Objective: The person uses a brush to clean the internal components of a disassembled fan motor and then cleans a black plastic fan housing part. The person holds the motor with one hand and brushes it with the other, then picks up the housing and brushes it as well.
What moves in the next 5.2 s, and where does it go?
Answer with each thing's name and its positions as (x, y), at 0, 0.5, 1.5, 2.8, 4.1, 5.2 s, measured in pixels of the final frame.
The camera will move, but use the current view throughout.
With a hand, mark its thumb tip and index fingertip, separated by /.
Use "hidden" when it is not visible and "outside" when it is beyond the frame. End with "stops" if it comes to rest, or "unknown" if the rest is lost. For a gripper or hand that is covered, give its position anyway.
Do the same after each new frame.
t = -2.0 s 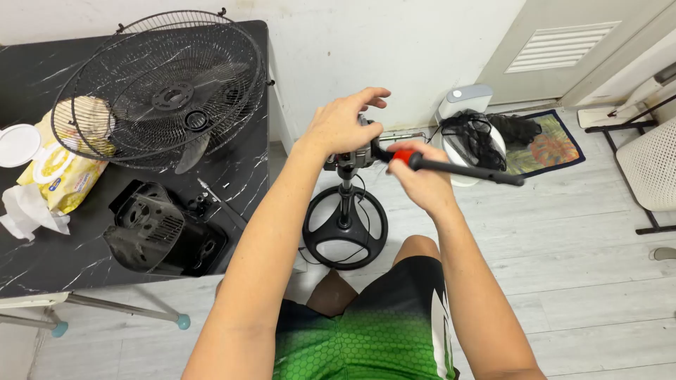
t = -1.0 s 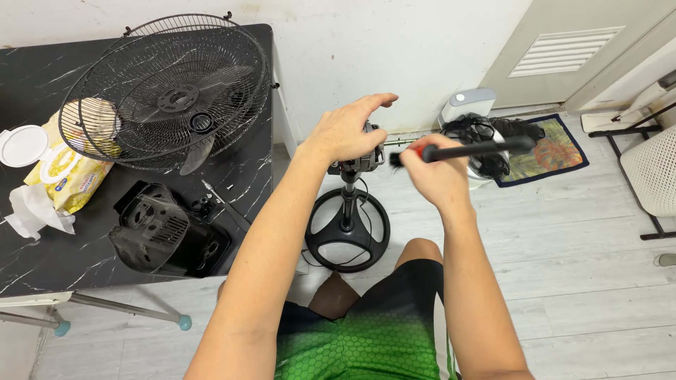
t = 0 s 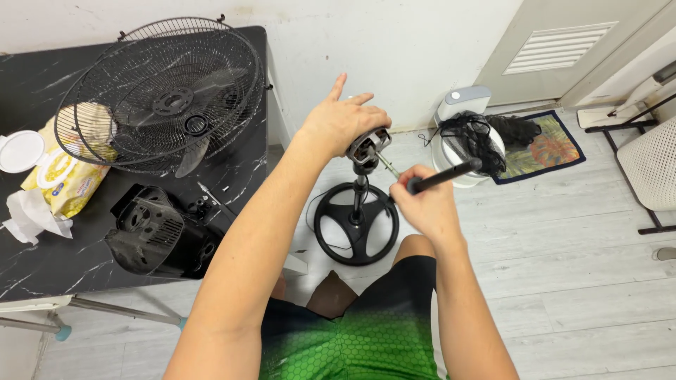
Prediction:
black brush with red collar: (433, 180) (443, 169) (392, 210) (377, 204) (448, 165) (455, 166)
exposed fan motor on black pedestal stand: (365, 150) (365, 139) stops
left hand: (345, 140)/(385, 122) (373, 168)/(361, 99) (362, 154)/(365, 109) (382, 141)/(388, 121) (369, 139)/(331, 92) (363, 160)/(338, 97)
right hand: (396, 185)/(402, 188) (396, 187)/(396, 190) (370, 185)/(380, 165) (362, 197)/(365, 166) (409, 156)/(415, 140) (410, 148)/(412, 134)

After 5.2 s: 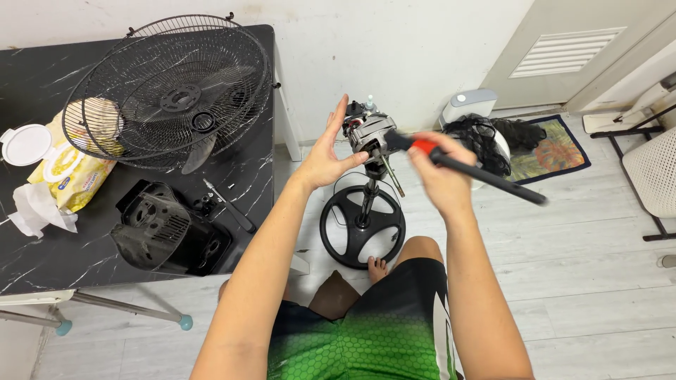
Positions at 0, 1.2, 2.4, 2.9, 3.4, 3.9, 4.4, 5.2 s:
black brush with red collar: (459, 167) (475, 167) (416, 173) (415, 172) (409, 181) (429, 176) (417, 178) (402, 184)
left hand: (367, 159)/(343, 96) (363, 155)/(338, 106) (376, 140)/(348, 93) (369, 134)/(347, 96) stops
right hand: (415, 148)/(417, 134) (420, 164)/(416, 162) (392, 176)/(394, 187) (397, 175)/(389, 195) (388, 185)/(400, 194) (415, 169)/(402, 196) (385, 184)/(399, 194) (391, 181)/(403, 193)

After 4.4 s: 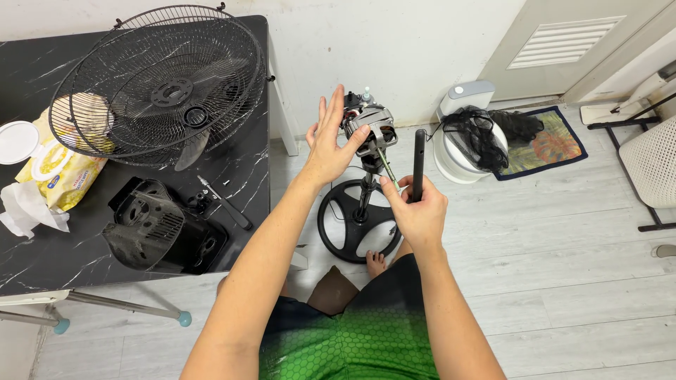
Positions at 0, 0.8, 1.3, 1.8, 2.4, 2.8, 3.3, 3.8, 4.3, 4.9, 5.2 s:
black brush with red collar: (418, 174) (403, 181) (399, 179) (459, 175) (438, 79) (451, 78) (470, 146) (458, 155) (459, 151) (464, 168) (456, 147)
left hand: (369, 131)/(339, 88) (369, 131)/(335, 89) (368, 131)/(335, 91) (364, 132)/(333, 92) (361, 136)/(333, 96) (364, 136)/(335, 94) (362, 134)/(334, 96) (393, 170)/(412, 134) (390, 164)/(373, 152) (378, 118)/(336, 78) (377, 118)/(306, 78)
right hand: (386, 180)/(400, 190) (391, 178)/(404, 191) (383, 184)/(402, 187) (440, 152)/(425, 169) (395, 86)/(394, 82) (413, 81)/(420, 77) (476, 115)/(440, 117) (477, 124)/(447, 94) (471, 121)/(430, 109) (411, 139)/(421, 131) (398, 143)/(406, 132)

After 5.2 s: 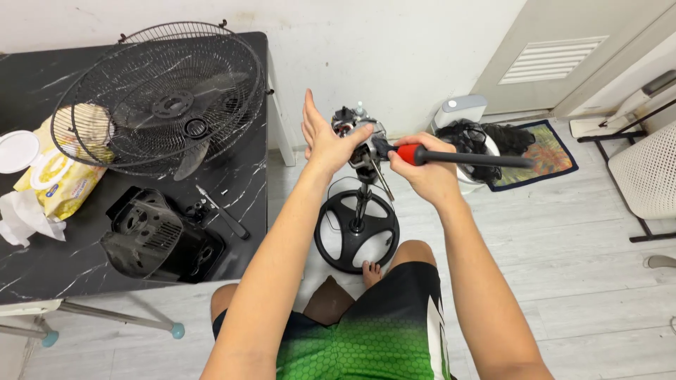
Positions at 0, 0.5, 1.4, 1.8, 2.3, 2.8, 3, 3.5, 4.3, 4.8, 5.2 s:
black brush with red collar: (449, 157) (423, 159) (427, 173) (444, 186) (397, 198) (466, 182) (466, 164) (456, 155) (441, 175) (453, 172) (432, 171)
left hand: (373, 129)/(305, 91) (372, 127)/(306, 88) (373, 135)/(321, 84) (377, 146)/(375, 80) (381, 142)/(374, 78) (382, 143)/(375, 82) (380, 144)/(378, 84) (379, 146)/(381, 88) (382, 146)/(381, 90) (382, 143)/(387, 92) (344, 106)/(321, 93)
right hand: (394, 153)/(401, 143) (380, 165)/(385, 154) (373, 173)/(377, 159) (395, 169)/(404, 158) (368, 173)/(372, 154) (410, 165)/(413, 157) (405, 171)/(406, 166) (401, 166)/(407, 164) (393, 160)/(397, 148) (404, 178)/(405, 171) (383, 185)/(382, 181)

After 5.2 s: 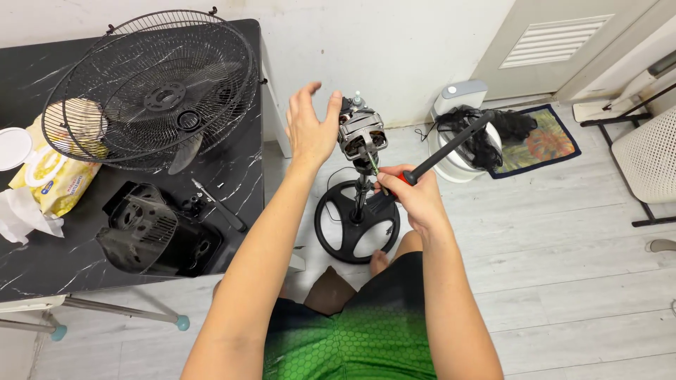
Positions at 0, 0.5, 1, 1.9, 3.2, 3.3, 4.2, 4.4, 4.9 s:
black brush with red collar: (431, 161) (396, 189) (387, 193) (451, 168) (415, 75) (407, 77) (418, 76) (438, 99) (447, 133)
exposed fan motor on black pedestal stand: (361, 134) (356, 136) (355, 143) stops
left hand: (339, 96)/(316, 83) (355, 91)/(325, 84) (359, 103)/(349, 99) (340, 92)/(353, 99) (335, 91)/(351, 100) stops
right hand: (380, 176)/(379, 173) (351, 183)/(351, 181) (343, 193)/(340, 184) (393, 154)/(402, 147) (375, 111)/(385, 115) (372, 119)/(388, 121) (369, 94)/(376, 90) (386, 93)/(396, 91) (393, 131)/(399, 129)

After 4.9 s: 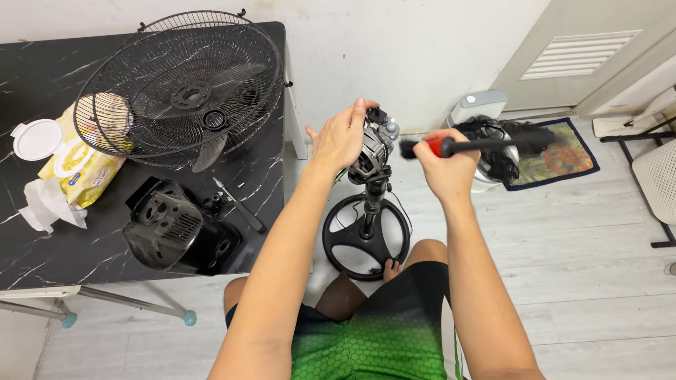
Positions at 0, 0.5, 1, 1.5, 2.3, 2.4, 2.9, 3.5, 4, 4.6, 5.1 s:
black brush with red collar: (473, 146) (431, 189) (420, 213) (466, 194) (440, 224) (440, 221) (433, 223) (393, 218) (396, 221) (389, 206) (383, 210)
left hand: (361, 100)/(375, 106) (362, 105)/(374, 111) (364, 106)/(371, 110) (372, 105)/(368, 107) (336, 182)/(336, 203) (336, 181)/(334, 200) (331, 195)/(328, 199) (322, 183)/(333, 175) (347, 179)/(343, 176) (345, 187)/(338, 192) (344, 186)/(340, 191)
right hand: (418, 141)/(423, 140) (386, 184)/(395, 179) (384, 187)/(389, 182) (411, 174)/(415, 171) (399, 194)/(408, 181) (398, 194)/(406, 181) (391, 194)/(401, 180) (339, 226)/(338, 210) (370, 195)/(381, 181) (368, 182)/(376, 165) (366, 189)/(371, 168)

